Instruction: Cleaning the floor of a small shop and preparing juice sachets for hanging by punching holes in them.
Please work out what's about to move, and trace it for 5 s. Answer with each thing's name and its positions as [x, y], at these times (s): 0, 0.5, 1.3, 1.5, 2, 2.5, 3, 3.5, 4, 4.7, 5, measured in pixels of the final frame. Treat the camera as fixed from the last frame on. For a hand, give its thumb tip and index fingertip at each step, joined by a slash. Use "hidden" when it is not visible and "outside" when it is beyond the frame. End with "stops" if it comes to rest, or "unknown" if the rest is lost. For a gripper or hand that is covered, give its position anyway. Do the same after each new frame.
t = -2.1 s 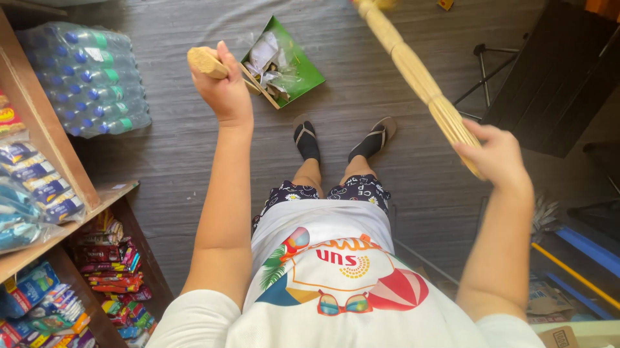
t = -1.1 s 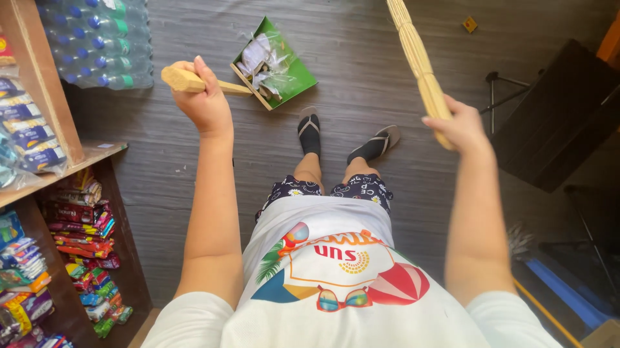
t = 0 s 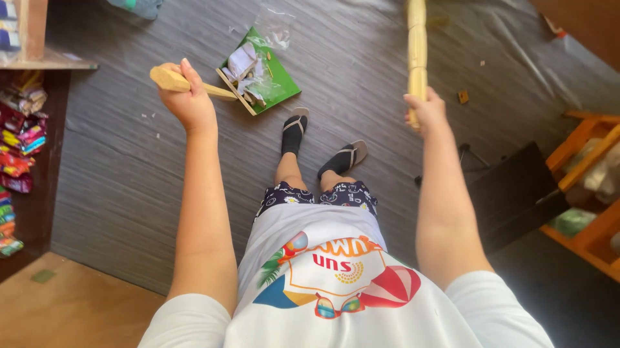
straw broom: [417, 29] [286, 87] [311, 51] [258, 92] [347, 27] [269, 137] [257, 100] [204, 151] [225, 138] [230, 193] [279, 149]
green dustpan with wooden handle: [254, 75] [234, 92] [207, 101] [205, 106] [215, 126] [222, 185] [188, 221] [173, 243] [183, 236] [198, 226] [220, 206]
left hand: [182, 61]/[185, 76] [169, 67]/[174, 81] [155, 102]/[157, 113] [155, 101]/[155, 111] [154, 154]/[157, 162] [166, 209]/[173, 214] [137, 268]/[149, 272] [141, 276]/[152, 280] [141, 280]/[151, 284] [144, 264]/[153, 261] [141, 249]/[151, 246]
right hand: [404, 99]/[413, 89] [356, 132]/[351, 113] [339, 119]/[342, 107] [326, 151]/[325, 138] [413, 113]/[415, 79] [340, 165]/[335, 150] [336, 142]/[330, 115] [261, 177]/[261, 164] [331, 169]/[326, 142] [313, 219]/[310, 202] [380, 228]/[382, 199]

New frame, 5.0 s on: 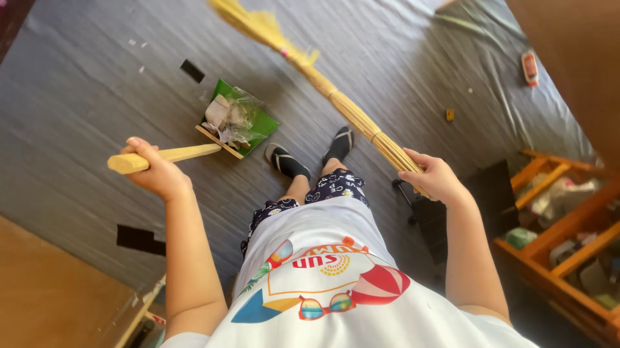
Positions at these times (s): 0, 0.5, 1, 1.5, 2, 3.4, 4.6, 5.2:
straw broom: [315, 77] [522, 129] [497, 68] [522, 60] [457, 47] outside [346, 57] [333, 32]
green dustpan with wooden handle: [234, 122] [360, 56] [440, 17] [452, 10] [453, 12] [348, 46] [314, 66] [262, 94]
left hand: [133, 140]/[142, 144] [264, 39]/[267, 54] outside/[392, 12] outside/[435, 2] outside/[434, 2] [301, 51]/[302, 69] [303, 62]/[297, 72] [205, 134]/[215, 135]
right hand: [400, 175]/[403, 151] [489, 197]/[497, 193] [479, 102]/[480, 103] [565, 130]/[572, 110] [467, 112]/[470, 101] [560, 60]/[557, 43] [399, 114]/[393, 107] [459, 92]/[448, 74]

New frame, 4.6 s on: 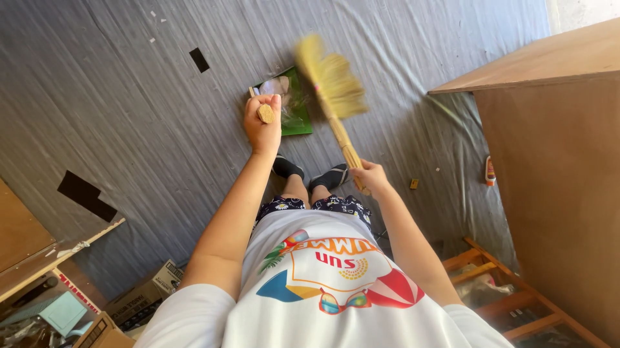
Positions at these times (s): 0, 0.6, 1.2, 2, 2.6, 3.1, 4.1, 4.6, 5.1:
straw broom: [326, 104] [328, 79] [230, 79] [71, 162] [7, 180] outside [12, 237] stops
green dustpan with wooden handle: [286, 104] [232, 110] [141, 130] outside outside outside [92, 208] stops
left hand: [277, 98]/[270, 104] [168, 125]/[179, 128] [117, 139]/[130, 147] outside outside outside outside [9, 307]/[36, 300] [163, 270]/[179, 267]
right hand: [353, 168]/[352, 161] [388, 172]/[388, 154] [267, 111]/[271, 110] [51, 188]/[64, 182] outside outside outside [7, 306]/[17, 301] [149, 279]/[159, 274]

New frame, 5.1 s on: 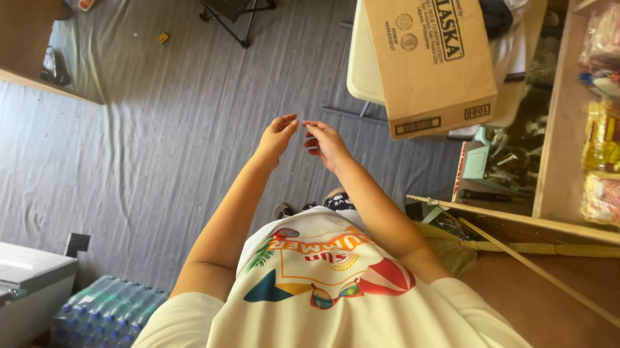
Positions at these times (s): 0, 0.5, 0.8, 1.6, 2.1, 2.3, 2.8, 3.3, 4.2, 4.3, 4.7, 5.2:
flattened Alaska cardboard box: [431, 58] [426, 21] [416, 51] [436, 56] [435, 41] [433, 15] outside outside outside outside outside outside
white and black garment: [509, 34] [509, 34] [509, 34] [509, 34] [460, 90] [440, 113] outside outside outside outside outside outside
left hand: [296, 124]/[295, 118] [341, 23]/[340, 24] [361, 20]/[351, 18] [415, 8]/[414, 15] outside outside/[430, 10] outside outside outside outside outside outside
right hand: [312, 126]/[306, 124] outside [448, 25]/[497, 25] [496, 66]/[492, 92] [468, 60]/[459, 69] [480, 33]/[477, 42] outside outside outside outside outside outside

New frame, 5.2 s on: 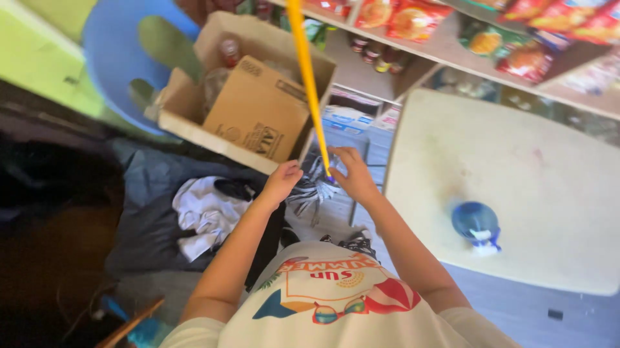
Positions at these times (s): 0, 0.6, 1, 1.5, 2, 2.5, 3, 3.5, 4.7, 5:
blue spray bottle: [477, 225] [472, 216] [479, 212] [383, 249] outside outside outside outside outside outside
left hand: [300, 175]/[296, 165] [438, 226]/[442, 193] [462, 228]/[479, 197] [407, 262]/[364, 247] outside outside outside outside outside outside
right hand: [330, 173]/[331, 152] [469, 247]/[488, 214] [489, 204]/[475, 215] [405, 251]/[387, 226] outside outside outside outside outside outside

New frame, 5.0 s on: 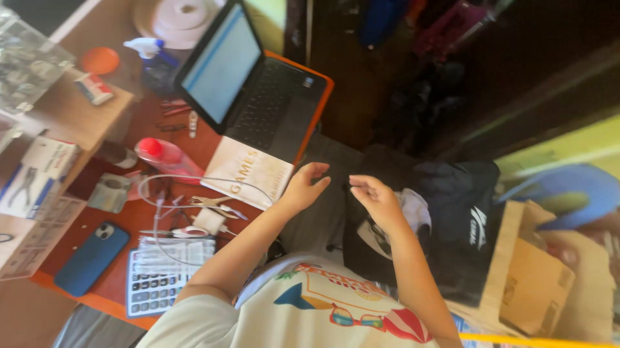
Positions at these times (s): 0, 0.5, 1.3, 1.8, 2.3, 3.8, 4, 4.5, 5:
mop with yellow handle: [542, 344] [542, 344] outside outside outside outside stops
left hand: [328, 180]/[325, 166] [450, 307]/[452, 295] [482, 300]/[484, 291] [499, 320]/[499, 312] [520, 329]/[517, 317] [537, 271]/[545, 261] [562, 275]/[566, 268] outside outside
right hand: [354, 192]/[352, 181] [477, 342]/[479, 332] outside outside outside outside outside outside outside

